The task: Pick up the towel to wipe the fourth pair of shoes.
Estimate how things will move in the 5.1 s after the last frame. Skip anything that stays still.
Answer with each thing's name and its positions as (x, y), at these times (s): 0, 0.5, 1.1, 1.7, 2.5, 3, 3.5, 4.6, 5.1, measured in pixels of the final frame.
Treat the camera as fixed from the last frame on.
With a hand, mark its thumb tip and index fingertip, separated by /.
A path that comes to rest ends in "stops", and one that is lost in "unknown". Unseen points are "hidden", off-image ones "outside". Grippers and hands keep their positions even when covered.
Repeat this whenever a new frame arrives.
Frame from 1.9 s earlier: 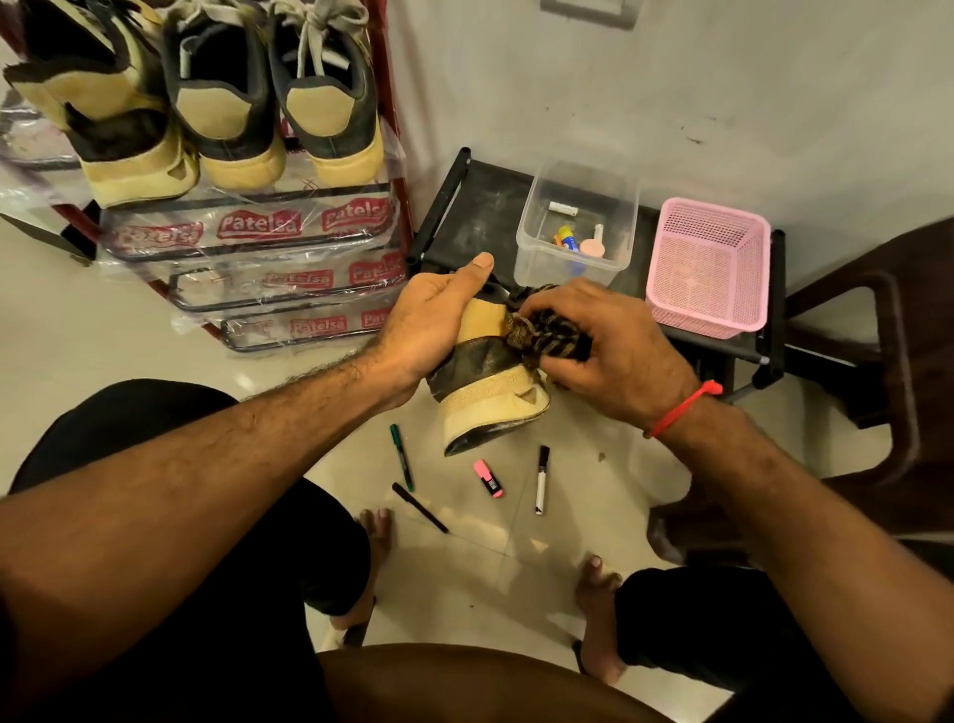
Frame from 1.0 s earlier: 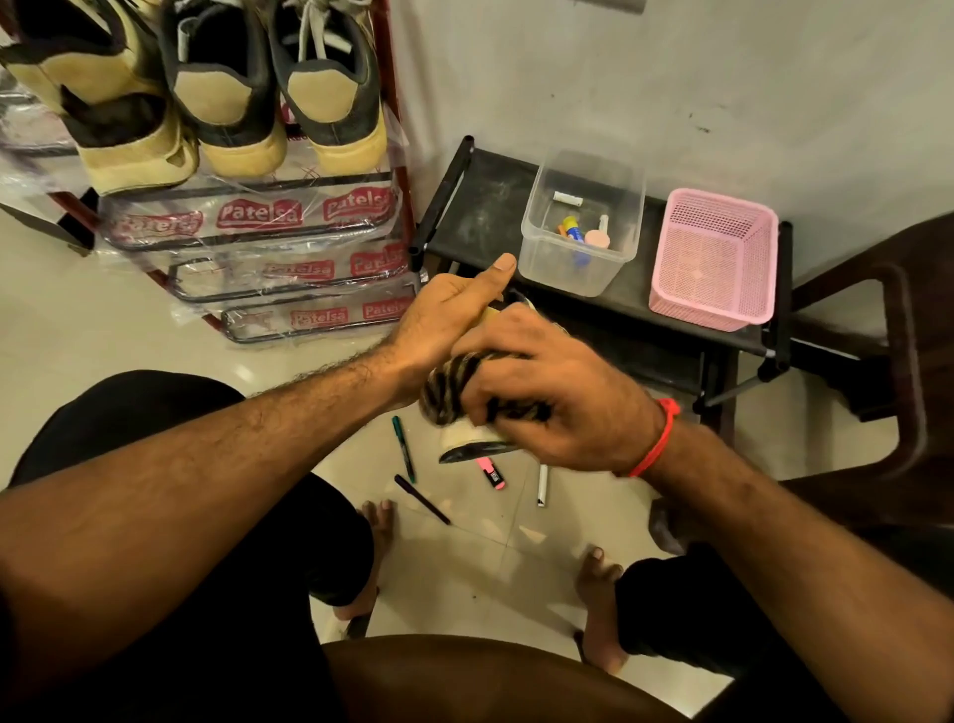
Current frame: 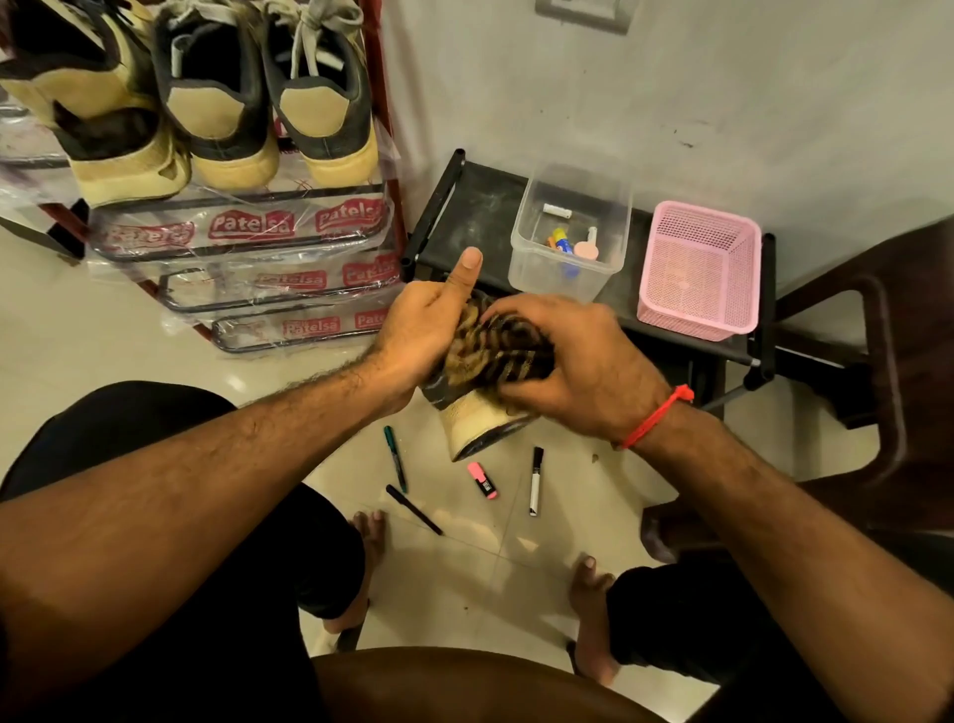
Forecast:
yellow and gray sneaker: (477, 408) (483, 411) (495, 367) (474, 324) (484, 351) (503, 336) (502, 329) (484, 265) (452, 322)
brown striped towel: (496, 347) (506, 348) (566, 304) (510, 323) (512, 282) (544, 246) (554, 248) (468, 369) (559, 269)
left hand: (477, 255)/(467, 333) (480, 253)/(472, 337) (500, 283)/(498, 302) (438, 228)/(455, 247) (464, 226)/(484, 242) (489, 237)/(504, 256) (481, 227)/(500, 247) (447, 186)/(455, 199) (498, 296)/(488, 231)
right hand: (478, 399)/(473, 335) (496, 375)/(494, 321) (542, 311)/(554, 271) (497, 349)/(508, 290) (504, 303)/(517, 251) (519, 274)/(537, 222) (548, 277)/(561, 214) (450, 384)/(463, 331) (552, 266)/(568, 226)

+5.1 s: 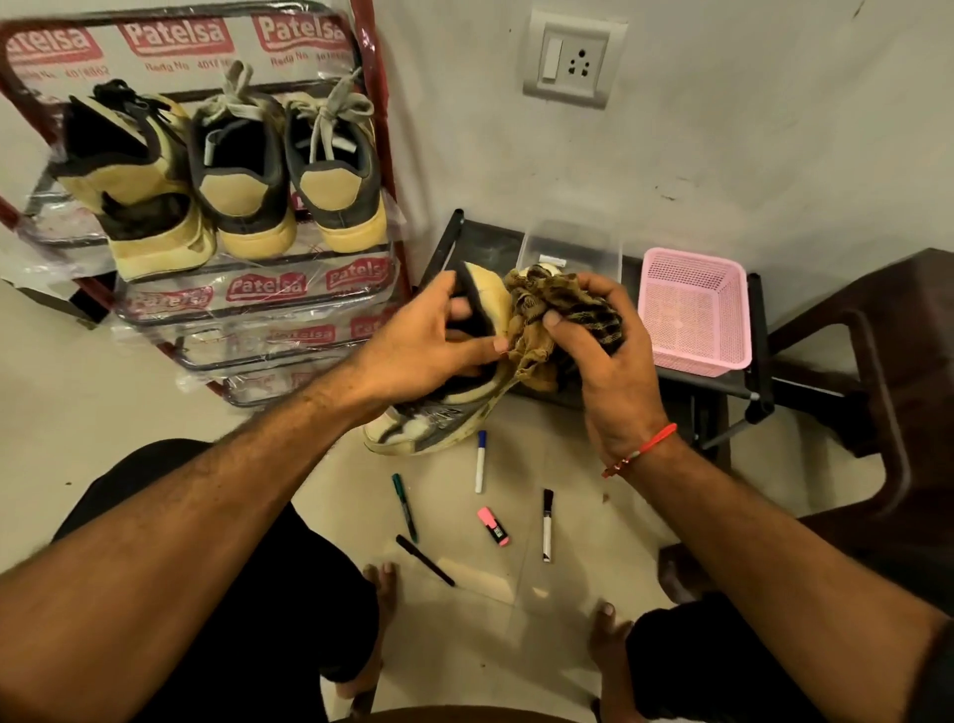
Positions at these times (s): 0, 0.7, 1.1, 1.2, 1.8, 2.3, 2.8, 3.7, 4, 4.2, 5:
yellow and gray sneaker: (462, 373) (488, 375) (499, 397) (508, 405) (495, 344) (453, 359) (469, 385) (479, 369) (485, 410) (487, 410) (500, 409)
brown striped towel: (559, 321) (554, 316) (528, 319) (531, 316) (478, 397) (487, 426) (507, 368) (460, 419) (518, 347) (513, 337) (554, 312)
left hand: (504, 347)/(492, 288) (473, 279)/(465, 252) (488, 291)/(464, 264) (490, 299)/(466, 270) (473, 290)/(451, 259) (432, 275)/(422, 246) (455, 279)/(440, 250) (465, 292)/(454, 273) (480, 306)/(474, 282) (476, 303)/(473, 280) (494, 304)/(485, 281)
right hand: (552, 318)/(565, 282) (529, 336)/(541, 278) (526, 334)/(526, 273) (518, 331)/(529, 272) (472, 424)/(475, 358) (472, 461)/(475, 394) (490, 382)/(502, 332) (459, 448)/(452, 382) (502, 366)/(520, 311) (500, 370)/(516, 311) (527, 331)/(550, 283)

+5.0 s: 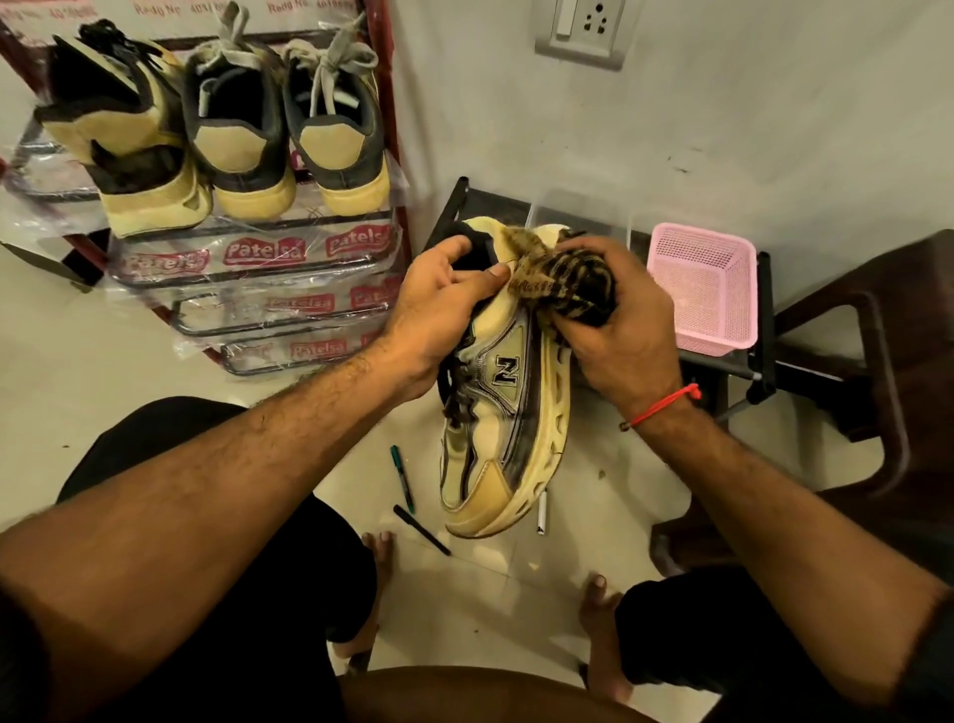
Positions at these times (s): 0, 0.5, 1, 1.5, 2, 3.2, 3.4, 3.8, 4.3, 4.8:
yellow and gray sneaker: (504, 380) (507, 399) (495, 338) (475, 356) (501, 327) (485, 355) (454, 335) (478, 366) (444, 361) (470, 362)
brown striped towel: (563, 280) (525, 305) (429, 413) (531, 302) (618, 261) (541, 294) (479, 399) (518, 323) (513, 362) (539, 327)
left hand: (501, 271)/(492, 248) (490, 287)/(492, 263) (467, 266)/(465, 260) (428, 244)/(421, 235) (465, 245)/(474, 288) (488, 234)/(463, 290) (479, 252)/(447, 308) (484, 254)/(465, 299) (433, 237)/(423, 280) (463, 247)/(451, 297)
right hand: (535, 299)/(560, 250) (488, 340)/(508, 284) (439, 436)/(425, 375) (513, 317)/(537, 263) (582, 271)/(627, 223) (511, 320)/(523, 265) (468, 422)/(457, 370) (508, 341)/(504, 286) (499, 395)/(487, 333) (528, 347)/(525, 296)

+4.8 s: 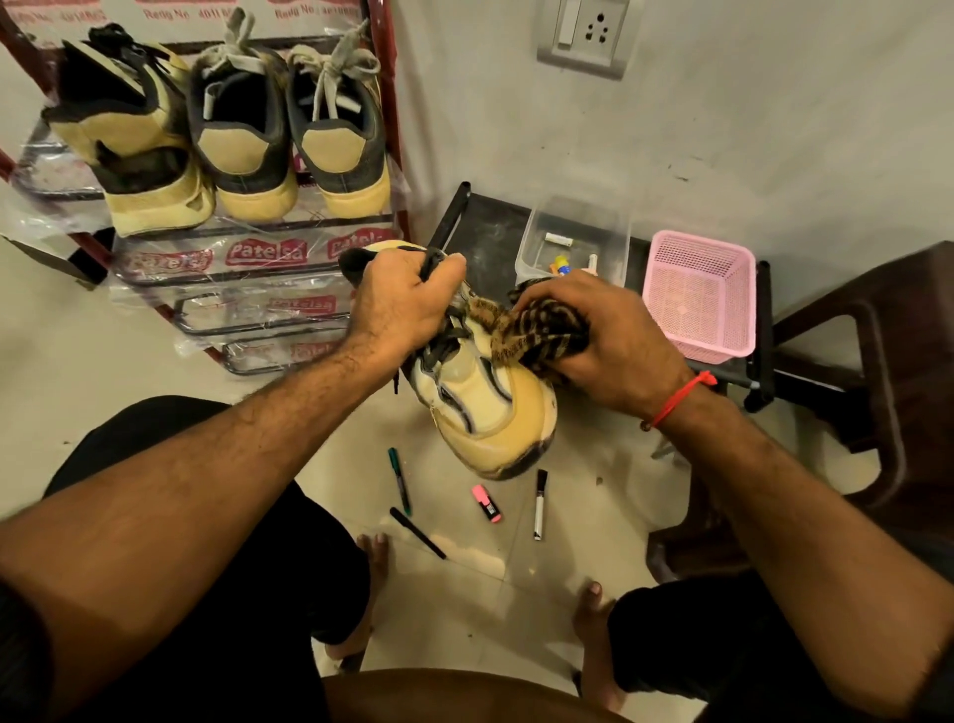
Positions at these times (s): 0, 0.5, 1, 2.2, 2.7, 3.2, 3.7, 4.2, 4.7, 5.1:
yellow and gray sneaker: (465, 365) (459, 354) (466, 350) (488, 338) (490, 327) (480, 336) (483, 344) (489, 333) (472, 330) (467, 341)
brown striped towel: (534, 331) (525, 334) (556, 305) (568, 276) (571, 272) (553, 281) (565, 278) (637, 250) (581, 262) (529, 310)
left hand: (460, 251)/(448, 300) (462, 261)/(441, 302) (458, 270)/(456, 308) (460, 274)/(482, 292) (449, 272)/(477, 286) (443, 294)/(478, 309) (448, 288)/(467, 303) (454, 261)/(465, 281) (448, 242)/(454, 278) (452, 246)/(459, 291)
right hand: (522, 351)/(521, 301) (506, 375)/(505, 310) (552, 336)/(552, 280) (567, 307)/(565, 258) (556, 317)/(552, 263) (548, 316)/(539, 268) (538, 322)/(537, 276) (639, 266)/(637, 217) (593, 290)/(584, 239) (543, 320)/(535, 269)

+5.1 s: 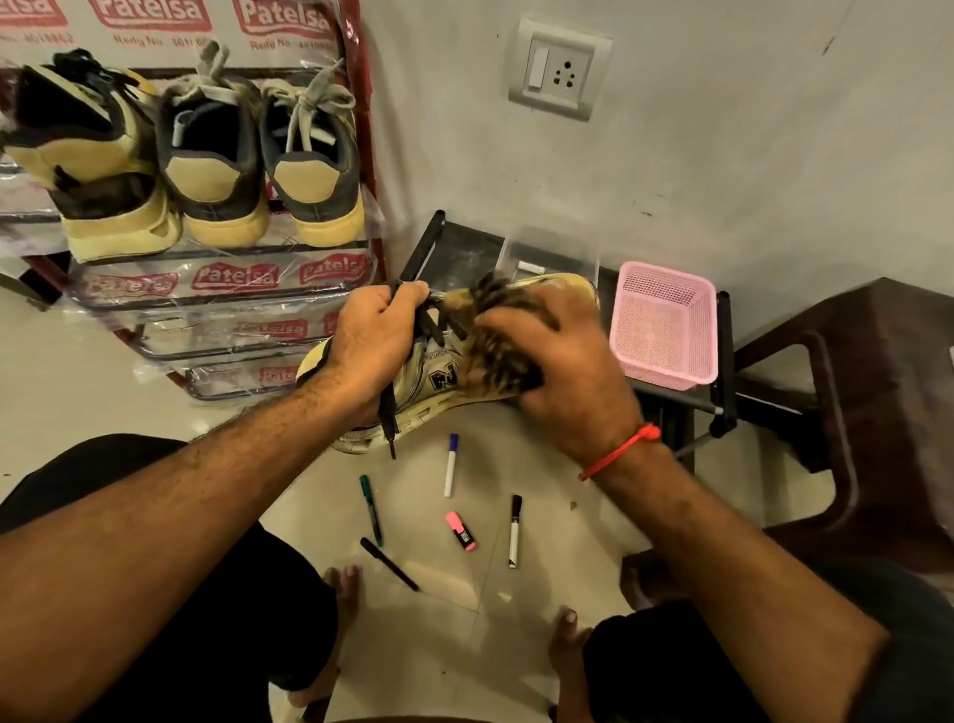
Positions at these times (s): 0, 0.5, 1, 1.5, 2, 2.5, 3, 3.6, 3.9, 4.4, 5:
yellow and gray sneaker: (440, 373) (443, 363) (400, 417) (437, 356) (440, 383) (463, 378) (451, 374) (467, 381) (480, 346) (454, 374) (453, 388)
brown striped towel: (501, 343) (497, 342) (496, 373) (508, 355) (529, 317) (555, 305) (486, 347) (554, 301) (441, 420) (491, 366) (512, 354)
left hand: (425, 279)/(432, 323) (407, 278)/(421, 310) (468, 397)/(453, 371) (463, 359)/(438, 330) (436, 296)/(433, 317) (473, 343)/(452, 292) (445, 284)/(443, 295) (448, 290)/(450, 303) (441, 280)/(444, 291) (429, 277)/(433, 289) (417, 273)/(418, 288)
right hand: (515, 353)/(507, 304) (480, 372)/(479, 323) (490, 398)/(481, 343) (502, 386)/(490, 327) (531, 348)/(523, 291) (553, 332)/(553, 273) (502, 365)/(500, 299) (555, 334)/(548, 275) (430, 443)/(422, 386) (470, 408)/(461, 346) (501, 383)/(487, 331)

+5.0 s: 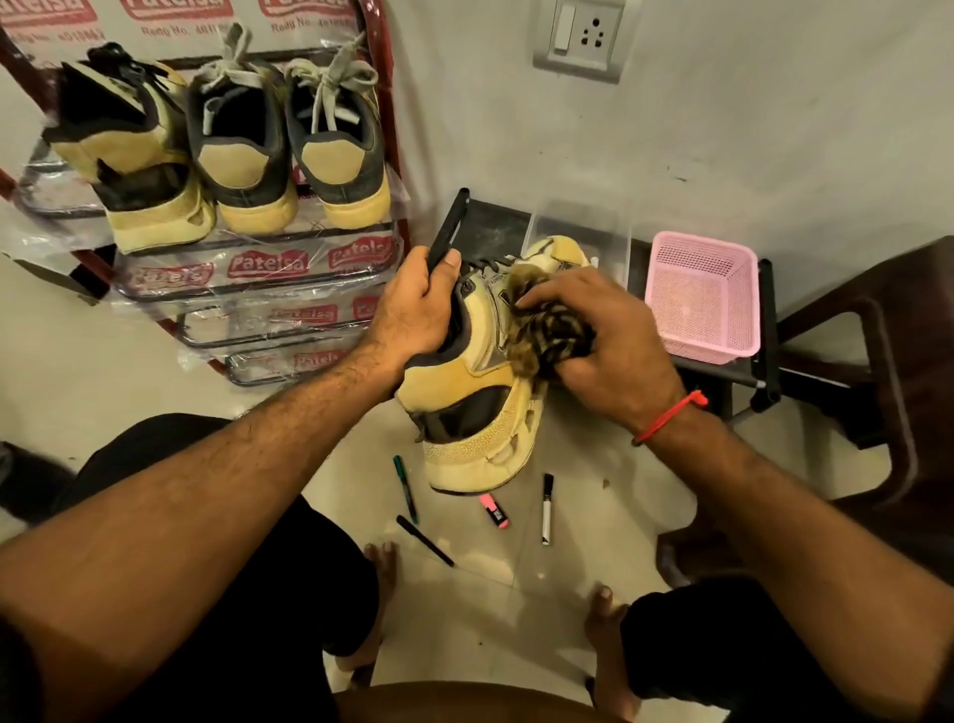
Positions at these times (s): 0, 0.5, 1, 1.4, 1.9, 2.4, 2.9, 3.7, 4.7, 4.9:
yellow and gray sneaker: (484, 365) (470, 380) (515, 354) (564, 353) (515, 283) (515, 296) (539, 320) (534, 324) (527, 349) (527, 355)
brown striped towel: (546, 328) (541, 339) (578, 297) (614, 275) (535, 361) (546, 348) (604, 298) (591, 295) (584, 310) (583, 310)
left hand: (446, 249)/(446, 265) (445, 257)/(444, 280) (489, 246)/(477, 271) (543, 395)/(565, 345) (507, 344)/(515, 311) (516, 344)/(516, 328) (530, 336)/(514, 327) (528, 340)/(522, 325) (550, 349)/(532, 304) (533, 305)/(528, 287)
right hand: (534, 358)/(520, 305) (539, 366)/(520, 312) (565, 321)/(556, 267) (608, 285)/(605, 246) (521, 371)/(503, 332) (561, 343)/(539, 315) (603, 310)/(587, 281) (594, 319)/(568, 271) (561, 304)/(557, 272) (563, 303)/(556, 275)

